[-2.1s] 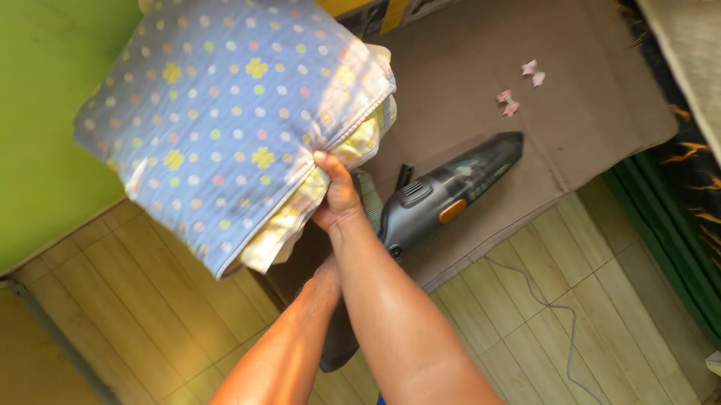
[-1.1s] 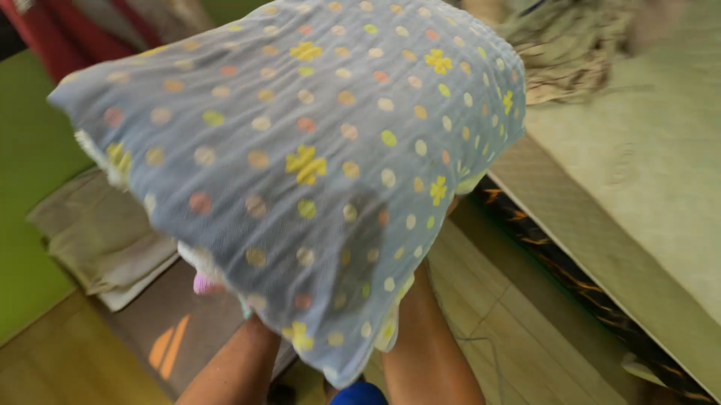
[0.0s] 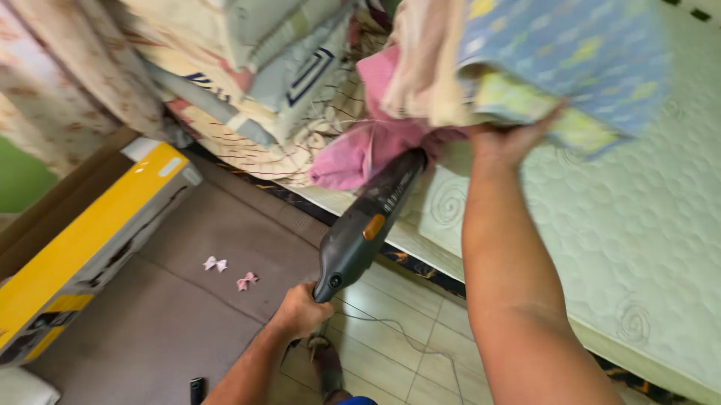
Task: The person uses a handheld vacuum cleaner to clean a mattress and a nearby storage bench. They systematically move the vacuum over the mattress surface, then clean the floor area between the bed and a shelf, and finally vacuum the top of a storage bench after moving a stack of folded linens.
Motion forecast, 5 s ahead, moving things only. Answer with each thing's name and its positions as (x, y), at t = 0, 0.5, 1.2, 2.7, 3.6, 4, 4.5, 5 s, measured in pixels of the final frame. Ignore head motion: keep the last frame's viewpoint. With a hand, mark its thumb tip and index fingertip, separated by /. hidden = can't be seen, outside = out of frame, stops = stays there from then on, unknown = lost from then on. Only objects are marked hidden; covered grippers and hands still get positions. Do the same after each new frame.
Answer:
gray handheld vacuum cleaner: (363, 231) (368, 223) (264, 341) outside (170, 381) outside outside (155, 391)
stack of folded linens with blue dotted top: (518, 73) (450, 110) stops
black and copper hairbrush: (198, 392) (198, 392) hidden outside outside outside outside outside
beige towel: (22, 388) (22, 388) (22, 388) (22, 388) (22, 388) outside outside outside
left hand: (326, 309)/(322, 300) (332, 293)/(329, 285) outside outside outside outside outside outside
right hand: (565, 105)/(532, 74) (395, 188)/(416, 195) (275, 305)/(307, 285) outside (56, 402)/(85, 380) outside outside (12, 188)/(6, 198)

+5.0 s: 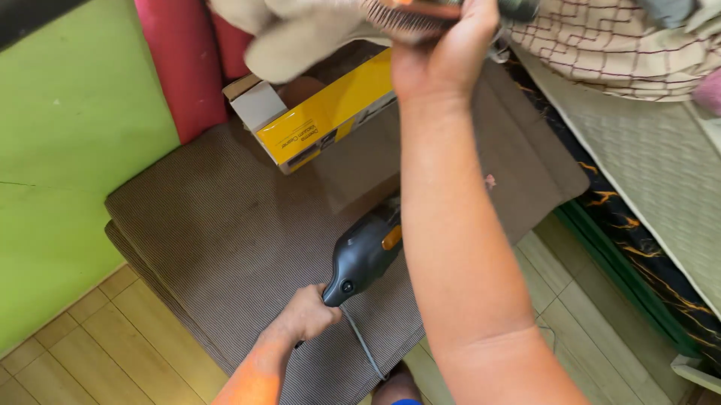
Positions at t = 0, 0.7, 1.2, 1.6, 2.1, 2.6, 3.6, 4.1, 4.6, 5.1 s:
gray handheld vacuum cleaner: (372, 245) (345, 240) (398, 169) (402, 169) (415, 186) (429, 226) (707, 256) (657, 240) (609, 214) (437, 216)
black and copper hairbrush: (439, 13) (312, 67) (293, 71) (293, 71) (293, 71) (293, 71) (293, 71) hidden hidden hidden
green checked cloth strip: (322, 86) (321, 46) (281, 61) (281, 61) (281, 61) (281, 61) hidden hidden hidden hidden
beige towel: (310, 28) (304, 98) (315, 98) (315, 98) (315, 98) (315, 98) (315, 98) (315, 98) (315, 98) hidden
long yellow cardboard box: (332, 107) (332, 107) (338, 102) (334, 110) (381, 102) (503, 130) outside outside outside outside
left hand: (336, 315)/(335, 305) (309, 299)/(310, 286) (319, 248)/(314, 233) (327, 262)/(323, 244) (351, 276)/(348, 260) (406, 281)/(397, 263) (631, 284)/(614, 273) (589, 273)/(577, 262) (539, 280)/(527, 263) (419, 303)/(409, 292)
right hand: outside (308, 56)/(356, 60) (349, 84)/(352, 95) (353, 101)/(362, 102) (387, 106)/(404, 104) (489, 157)/(507, 150) outside outside outside (478, 224)/(480, 217)

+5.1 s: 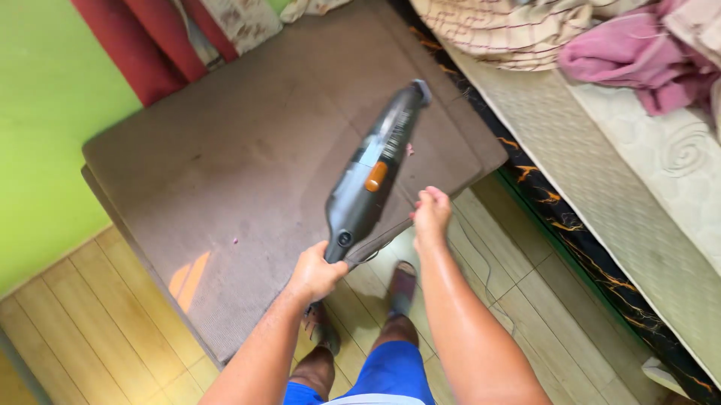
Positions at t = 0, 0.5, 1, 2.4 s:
gray handheld vacuum cleaner: (370, 178) (301, 210) (317, 217) (296, 133)
pink bow: (410, 149) (375, 183) (376, 202) (398, 209)
left hand: (345, 264)/(340, 255) (308, 297)/(303, 293) (313, 299)/(307, 292) (326, 196)/(320, 201)
right hand: (422, 192)/(426, 187) (376, 199)/(387, 181) (387, 204)/(385, 199) (406, 199)/(396, 202)

